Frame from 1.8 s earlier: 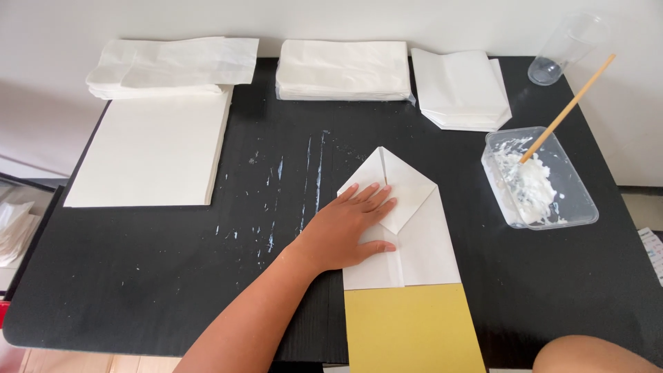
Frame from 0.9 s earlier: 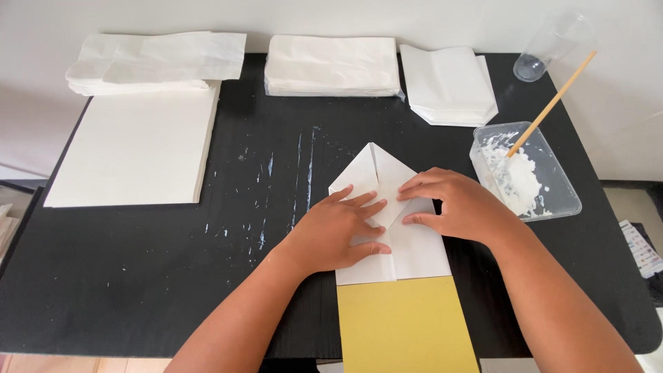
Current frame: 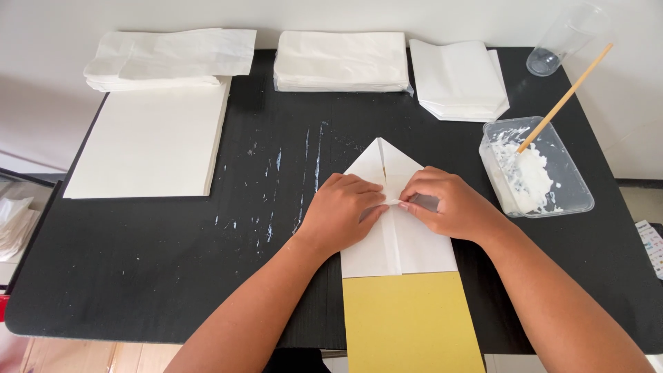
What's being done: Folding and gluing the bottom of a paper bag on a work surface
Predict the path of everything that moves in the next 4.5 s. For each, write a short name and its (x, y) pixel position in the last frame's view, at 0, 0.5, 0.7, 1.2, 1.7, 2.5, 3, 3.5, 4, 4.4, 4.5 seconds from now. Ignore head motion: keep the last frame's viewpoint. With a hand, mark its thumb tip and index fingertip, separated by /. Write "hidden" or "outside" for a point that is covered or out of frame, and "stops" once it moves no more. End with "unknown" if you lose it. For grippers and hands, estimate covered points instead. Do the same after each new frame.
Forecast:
left hand: (382, 210)/(384, 201) (377, 203)/(377, 197) (374, 201)/(376, 193) (370, 195)/(376, 183) (369, 196)/(377, 182) (370, 200)/(373, 196) (369, 202)/(372, 195) (379, 202)/(379, 185) (368, 219)/(368, 197) (366, 223)/(368, 204) (366, 223)/(367, 204)
right hand: (405, 206)/(401, 205) (395, 198)/(390, 198) (392, 190)/(387, 191) (394, 179)/(391, 168) (398, 189)/(391, 174) (395, 184)/(391, 173) (394, 203)/(389, 190) (410, 215)/(407, 195) (412, 219)/(407, 200) (391, 227)/(387, 203) (397, 225)/(393, 204)

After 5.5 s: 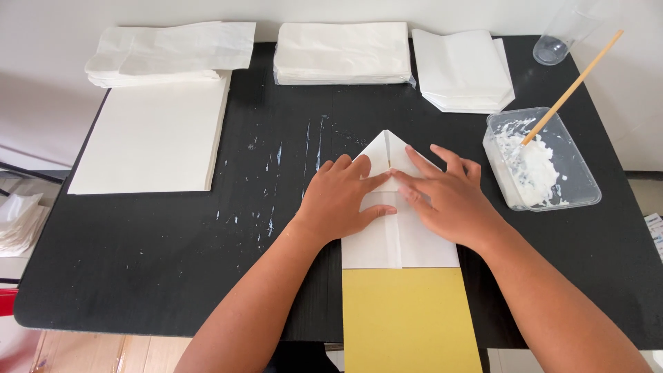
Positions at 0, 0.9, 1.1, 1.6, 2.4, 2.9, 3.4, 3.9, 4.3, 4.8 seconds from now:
white paper bag with yellow card insert: (399, 249) (395, 252) (396, 260) (389, 276) stops
left hand: (394, 210)/(383, 178) (382, 192)/(361, 153) (380, 203)/(358, 156) (380, 200)/(363, 163) (377, 157)/(383, 150) (385, 156)/(389, 148) (382, 167)/(383, 150) (367, 184)/(372, 154) (379, 179)/(379, 163) (374, 177)/(376, 163)
right hand: (403, 188)/(395, 178) (404, 191)/(415, 155) (402, 197)/(413, 155) (385, 204)/(392, 147) (391, 206)/(390, 192) (391, 210)/(388, 206) (387, 217)/(376, 199) (383, 207)/(374, 196) (383, 218)/(379, 207) (382, 228)/(376, 201)

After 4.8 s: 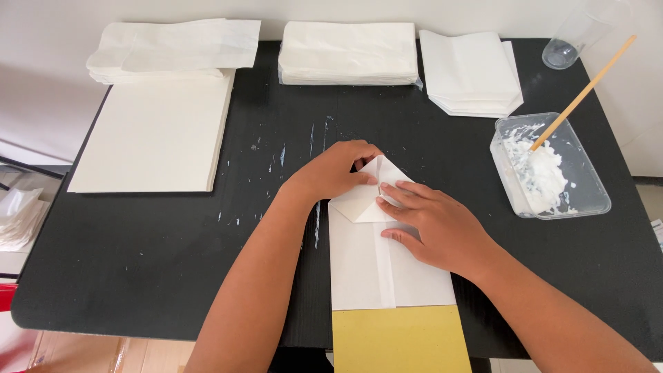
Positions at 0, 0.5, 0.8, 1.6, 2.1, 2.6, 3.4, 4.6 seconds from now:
left hand: (378, 181)/(380, 167) (389, 170)/(393, 167) (384, 177)/(392, 169) (385, 167)/(388, 163) (384, 177)/(390, 173) (376, 192)/(386, 188) (374, 210)/(381, 199) (375, 217)/(381, 199)
right hand: (385, 234)/(380, 207) (384, 236)/(380, 206) (385, 235)/(381, 204) (386, 224)/(380, 202) (386, 217)/(380, 201) (388, 215)/(397, 194) (388, 211)/(392, 180) (390, 214)/(393, 180)

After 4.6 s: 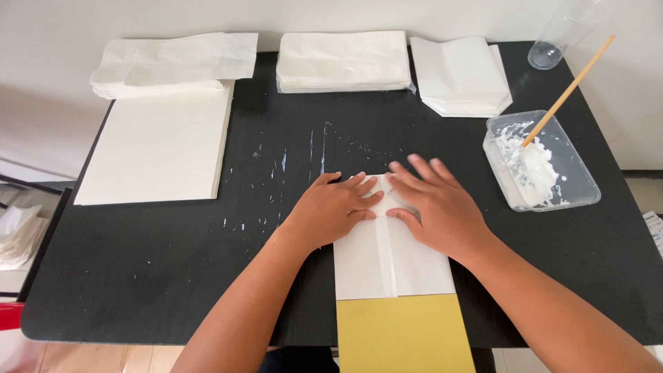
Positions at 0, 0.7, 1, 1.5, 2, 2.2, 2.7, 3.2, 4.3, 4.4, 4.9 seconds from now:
wooden-handled glue brush: (566, 94) (566, 94) (566, 94) (599, 97) (650, 101) (652, 106) (660, 107) outside outside (652, 108) outside
right hand: (390, 213)/(392, 180) (484, 148)/(478, 139) (636, 104)/(633, 102) (594, 101)/(586, 83) (624, 97)/(627, 103) (613, 100)/(639, 101) (626, 105)/(616, 118) (632, 98)/(634, 106) (662, 95)/outside (630, 100)/(641, 105) outside

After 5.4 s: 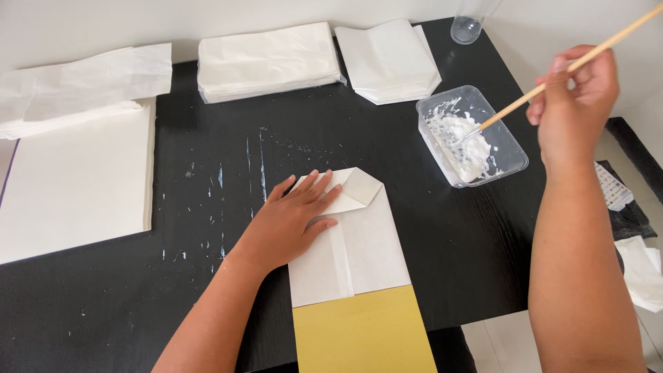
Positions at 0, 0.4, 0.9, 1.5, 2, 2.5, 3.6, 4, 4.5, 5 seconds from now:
wooden-handled glue brush: (562, 75) (552, 82) (534, 94) (513, 96) (418, 141) (399, 155) (407, 157) (408, 159) (418, 163) (422, 163)
left hand: (332, 219)/(339, 185) (327, 213)/(336, 189) (326, 213)/(322, 207) (351, 238)/(335, 207) (386, 281)/(359, 222) (393, 299)/(368, 229) (395, 299)/(367, 231) (400, 280)/(369, 250) (326, 224)/(328, 204) (322, 218)/(330, 203)
right hand: (563, 53)/(568, 61) (553, 58)/(549, 52) (558, 65)/(545, 66) (560, 90)/(551, 89) (430, 130)/(423, 123) (393, 153)/(396, 151) (394, 162)/(396, 158) (399, 162)/(399, 158) (408, 163)/(408, 160) (413, 162)/(416, 159)

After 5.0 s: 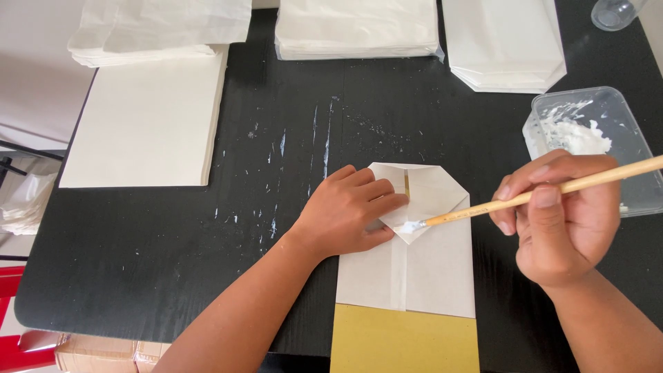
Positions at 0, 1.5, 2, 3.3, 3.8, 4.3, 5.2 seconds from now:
wooden-handled glue brush: (554, 191) (555, 164) (549, 145) (565, 171) (545, 151) (542, 150) (582, 137)
left hand: (388, 216)/(402, 203) (389, 221)/(410, 210) (391, 220)/(409, 220) (391, 223)/(409, 214) (394, 223)/(410, 220) stops
right hand: (543, 187)/(545, 182) (544, 160)/(544, 160) (526, 141)/(529, 140) (559, 168)/(558, 157) (539, 140)/(536, 136) (543, 128)/(541, 131) (565, 124)/(566, 127)

